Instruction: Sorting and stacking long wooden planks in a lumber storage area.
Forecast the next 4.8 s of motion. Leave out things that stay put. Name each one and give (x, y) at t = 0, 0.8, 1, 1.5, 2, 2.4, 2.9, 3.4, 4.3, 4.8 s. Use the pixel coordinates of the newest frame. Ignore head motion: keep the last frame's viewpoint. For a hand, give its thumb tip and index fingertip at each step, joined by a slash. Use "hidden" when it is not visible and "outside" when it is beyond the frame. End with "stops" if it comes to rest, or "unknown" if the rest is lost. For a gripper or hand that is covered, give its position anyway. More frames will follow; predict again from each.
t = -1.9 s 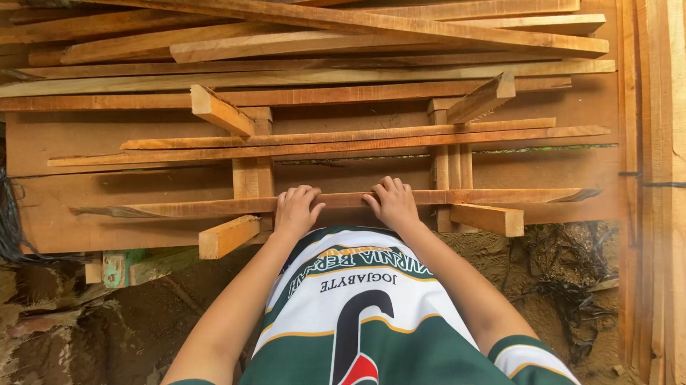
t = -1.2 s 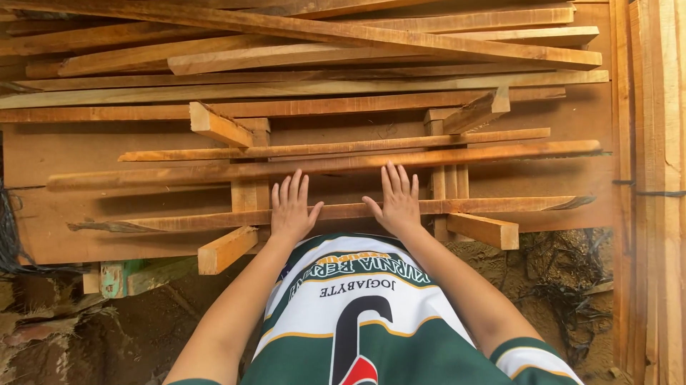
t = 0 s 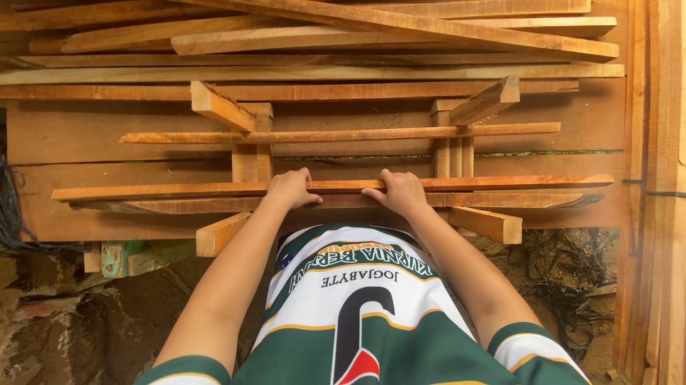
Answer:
short orange wooden plank: (341, 135) (341, 135) (341, 135) (341, 135) (341, 135) (341, 135) (341, 135) (348, 144) (350, 161) (350, 159)
left hand: (319, 202)/(306, 185) (330, 198)/(311, 184) (328, 200)/(312, 184) (327, 202)/(311, 183) (328, 207)/(316, 176) (324, 208)/(314, 171) (324, 207)/(315, 176) (336, 156)/(320, 129) (342, 199)/(322, 159) (340, 203)/(319, 163)
right hand: (368, 193)/(387, 182) (354, 192)/(378, 186) (354, 194)/(379, 187) (357, 194)/(377, 179) (358, 190)/(367, 174) (359, 186)/(368, 171) (349, 187)/(371, 178) (363, 134)/(373, 122) (356, 165)/(371, 153) (354, 168)/(370, 155)

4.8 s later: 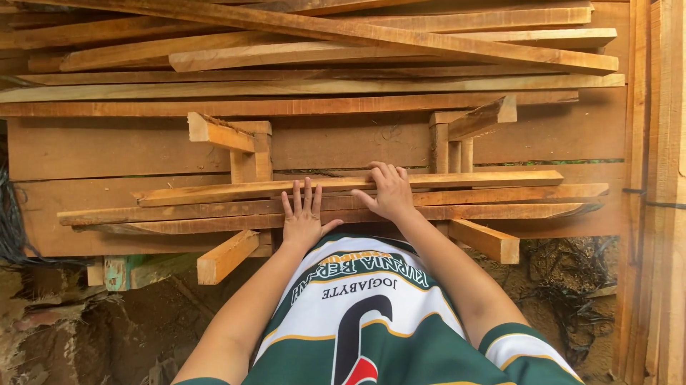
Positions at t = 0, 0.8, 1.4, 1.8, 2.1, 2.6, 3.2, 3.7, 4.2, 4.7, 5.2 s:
long reddish-brown wooden plank: (293, 106) (293, 106) (293, 106) (293, 106) (293, 106) (293, 106) (293, 106) (307, 104) (315, 5) (290, 32) (290, 32)
long pale yellow wooden plank: (311, 87) (311, 87) (311, 87) (311, 87) (311, 87) (311, 87) (311, 87) (311, 87) (311, 87) (317, 101) (323, 70)
left hand: (340, 224)/(319, 185) (342, 223)/(321, 181) (341, 219)/(329, 186) (345, 228)/(330, 187) (339, 204)/(325, 187) (330, 195)/(320, 185) (297, 106)/(286, 125) (286, 94)/(281, 113) outside/(284, 4) (292, 113)/(287, 95) (301, 80)/(302, 61)
right hand: (354, 193)/(370, 180) (350, 191)/(366, 185) (356, 201)/(357, 188) (356, 202)/(358, 184) (354, 200)/(361, 183) (352, 192)/(369, 184) (392, 95)/(402, 113) (406, 78)/(415, 105) (413, 11)/(422, 30) (368, 105)/(372, 81) (364, 83)/(372, 65)

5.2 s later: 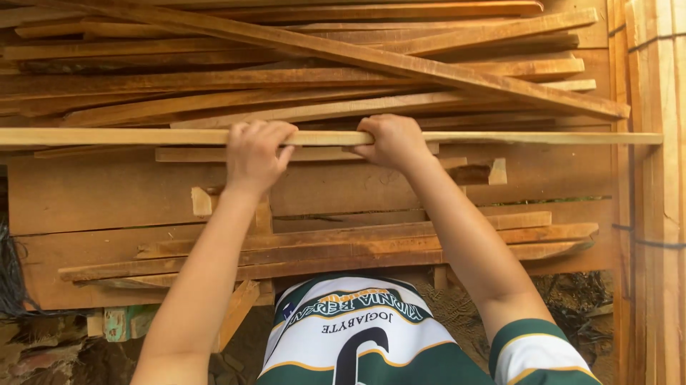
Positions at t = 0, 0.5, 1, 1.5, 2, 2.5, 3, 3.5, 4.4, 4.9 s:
long pale yellow wooden plank: (316, 138) (322, 245) (321, 272) (306, 283) (306, 292) (307, 300) (307, 298) (303, 300) (308, 313) (312, 313)
left hand: (294, 147)/(295, 130) (307, 260)/(295, 236) (309, 278)/(307, 260) (295, 284)/(289, 268) (305, 292)/(300, 275) (298, 299)/(301, 283) (299, 296)/(302, 279) (300, 291)/(298, 272) (311, 299)/(309, 282) (310, 294)/(308, 280)
right hand: (356, 151)/(364, 134) (366, 260)/(385, 243) (360, 279)/(369, 263) (352, 283)/(351, 267) (355, 288)/(355, 273) (356, 297)/(355, 281) (360, 292)/(359, 278) (354, 289)/(356, 273) (355, 298)/(357, 282) (356, 294)/(362, 284)

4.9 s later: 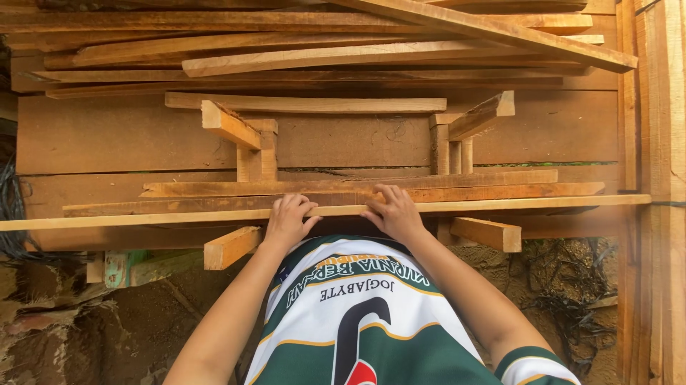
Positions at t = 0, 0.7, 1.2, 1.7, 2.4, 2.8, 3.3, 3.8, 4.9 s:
long pale yellow wooden plank: (320, 212) (321, 215) (322, 214) (319, 217) (321, 160) (316, 156) stops
long orange-brown wooden plank: (391, 4) (391, 4) (391, 4) (391, 4) (391, 4) outside outside (357, 75) (326, 217)
left hand: (317, 219)/(314, 207) (312, 225)/(314, 207) (317, 224)/(316, 208) (316, 227)/(316, 210) (319, 165)/(313, 152) (336, 25)/(332, 21) outside (296, 153)/(294, 127) (300, 227)/(301, 208)
right hand: (362, 213)/(369, 204) (368, 218)/(365, 204) (348, 184)/(363, 177) (346, 207)/(352, 178) (353, 164)/(349, 148) outside outside (405, 143)/(416, 125) (373, 223)/(375, 204)

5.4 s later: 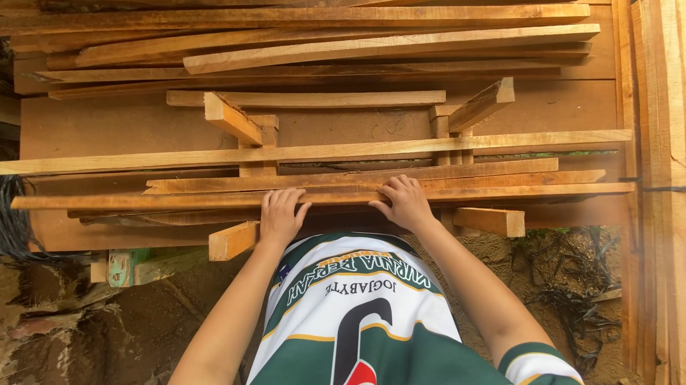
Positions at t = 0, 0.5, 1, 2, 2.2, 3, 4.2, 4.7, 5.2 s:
short orange wooden plank: (352, 178) (352, 178) (352, 178) (352, 178) (352, 178) (352, 178) (354, 179) (356, 164) (356, 164)
long orange-brown wooden plank: (325, 198) (328, 202) (340, 203) (335, 205) (332, 206) (334, 204) (335, 207) (341, 192) (341, 192)
left hand: (309, 205)/(304, 191) (309, 217)/(310, 196) (309, 216)/(310, 197) (320, 207)/(317, 199) (317, 219)/(319, 199) (325, 213)/(324, 197) (347, 214)/(328, 170) (353, 58)/(349, 64) outside
right hand: (374, 203)/(380, 190) (375, 207)/(375, 189) (373, 211)/(379, 189) (365, 207)/(369, 194) (371, 212)/(371, 195) (367, 206)/(371, 196) (348, 186)/(361, 172) (354, 62)/(357, 52) outside

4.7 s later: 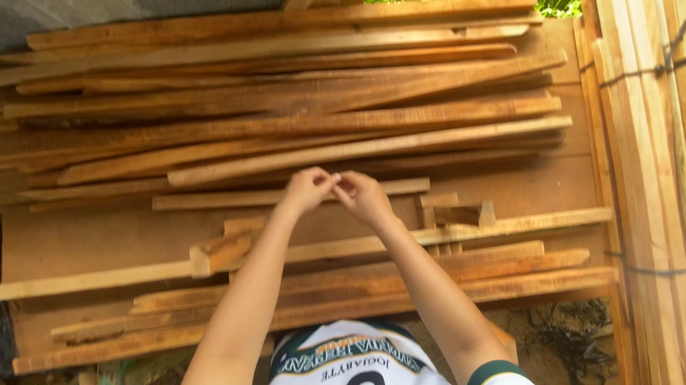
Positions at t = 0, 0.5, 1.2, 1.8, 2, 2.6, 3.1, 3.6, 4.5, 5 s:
long pale notched wooden plank: (273, 46) (276, 11) (289, 32) (324, 127) (332, 214) (329, 303) (314, 304) (312, 310) (316, 308) (324, 309)
left hand: (334, 181)/(331, 183) (260, 42)/(237, 27) (254, 61)/(252, 51) (280, 163)/(260, 157) (290, 235)/(273, 223) (290, 304)/(280, 289) (300, 294)/(291, 281) (315, 324)/(303, 289) stops
right hand: (335, 192)/(338, 182) (322, 47)/(333, 17) (338, 53)/(340, 39) (396, 135)/(402, 115) (380, 208)/(386, 189) (368, 295)/(372, 275) (363, 290)/(369, 277) (364, 292)/(365, 281) (364, 292)/(367, 281) (358, 303)/(368, 287)

